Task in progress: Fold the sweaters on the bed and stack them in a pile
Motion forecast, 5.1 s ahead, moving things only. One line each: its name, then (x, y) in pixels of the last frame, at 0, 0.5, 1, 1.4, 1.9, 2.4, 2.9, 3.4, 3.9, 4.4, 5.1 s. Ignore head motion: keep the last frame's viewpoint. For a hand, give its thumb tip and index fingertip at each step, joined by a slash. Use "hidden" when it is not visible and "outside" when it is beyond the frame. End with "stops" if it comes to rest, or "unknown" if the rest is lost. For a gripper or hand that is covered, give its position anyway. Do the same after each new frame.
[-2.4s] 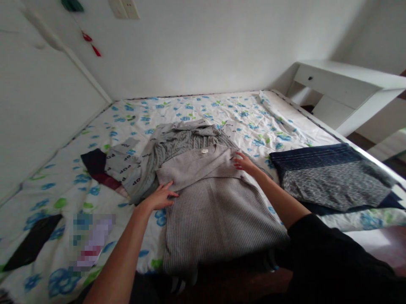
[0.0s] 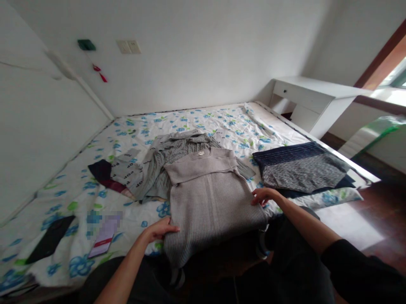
light gray ribbed sweater: (211, 198) (210, 203) (212, 198) (212, 198) (212, 199) (210, 198) (207, 185) (208, 196) stops
left hand: (181, 229)/(178, 223) (178, 254)/(178, 244) (171, 231)/(166, 234) (170, 182)/(166, 182) (175, 172)/(173, 172) unknown
right hand: (252, 208)/(252, 201) (263, 220)/(267, 211) (256, 202)/(260, 200) (243, 177)/(243, 176) (230, 160)/(234, 157) (229, 145)/(232, 144) (243, 167)/(245, 165) (240, 184)/(243, 181) (246, 191)/(246, 183) (248, 196)/(250, 188) (242, 220)/(239, 219)

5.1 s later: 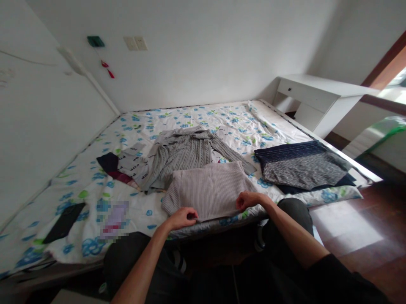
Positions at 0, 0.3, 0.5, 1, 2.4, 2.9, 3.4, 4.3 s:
left hand: (196, 223)/(198, 222) (188, 197)/(187, 196) (172, 176)/(170, 175) (179, 174)/(179, 172) (179, 178)/(177, 180) (178, 178)/(174, 180) (176, 184)/(172, 185) (199, 220)/(200, 220)
right hand: (241, 213)/(239, 212) (238, 197)/(236, 196) (239, 174)/(239, 173) (236, 165)/(236, 164) (239, 171)/(242, 169) (239, 176)/(244, 176) (242, 181)/(246, 178) (233, 218)/(233, 214)

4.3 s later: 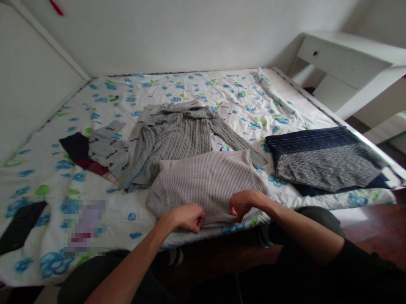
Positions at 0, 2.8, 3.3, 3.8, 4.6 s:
left hand: (196, 230)/(197, 230) (165, 189)/(158, 189) (158, 209)/(149, 208) (186, 230)/(194, 223) (179, 205)/(179, 202)
right hand: (239, 227)/(238, 221) (248, 189)/(255, 183) (259, 188)/(263, 186) (240, 222)/(232, 218) (247, 195)/(244, 193)

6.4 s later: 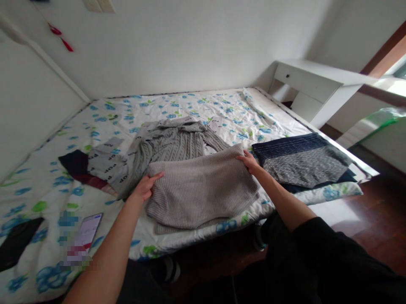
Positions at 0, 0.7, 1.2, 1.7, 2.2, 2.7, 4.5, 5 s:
light gray ribbed sweater: (202, 189) (334, 143) (318, 166) stops
gray cable-knit sweater: (174, 145) (174, 145) (174, 145) (171, 158) (168, 162) (206, 207) (209, 174) (206, 176)
left hand: (168, 170)/(163, 171) (273, 132)/(264, 127) (268, 144)/(260, 143) (172, 191)/(174, 181) (182, 197)/(188, 193) (211, 226)/(213, 220) outside unknown
right hand: (236, 156)/(238, 152) outside unknown

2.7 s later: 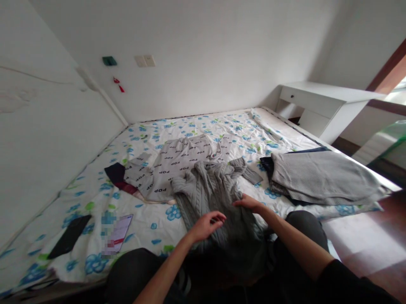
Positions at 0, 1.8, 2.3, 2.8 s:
gray cable-knit sweater: (219, 207) (222, 180) (219, 182) (216, 183)
left hand: (223, 226)/(225, 223) (100, 123)/(99, 124) unknown
right hand: (230, 208)/(233, 206) (329, 103)/(325, 97) unknown

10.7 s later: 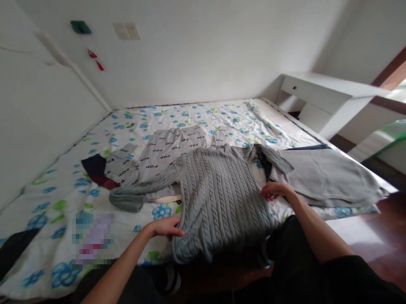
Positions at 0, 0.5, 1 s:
left hand: (187, 234)/(178, 232) (177, 201)/(174, 203) (176, 201)/(174, 201)
right hand: (257, 196)/(263, 197) (277, 163)/(281, 164) (295, 149)/(295, 145)

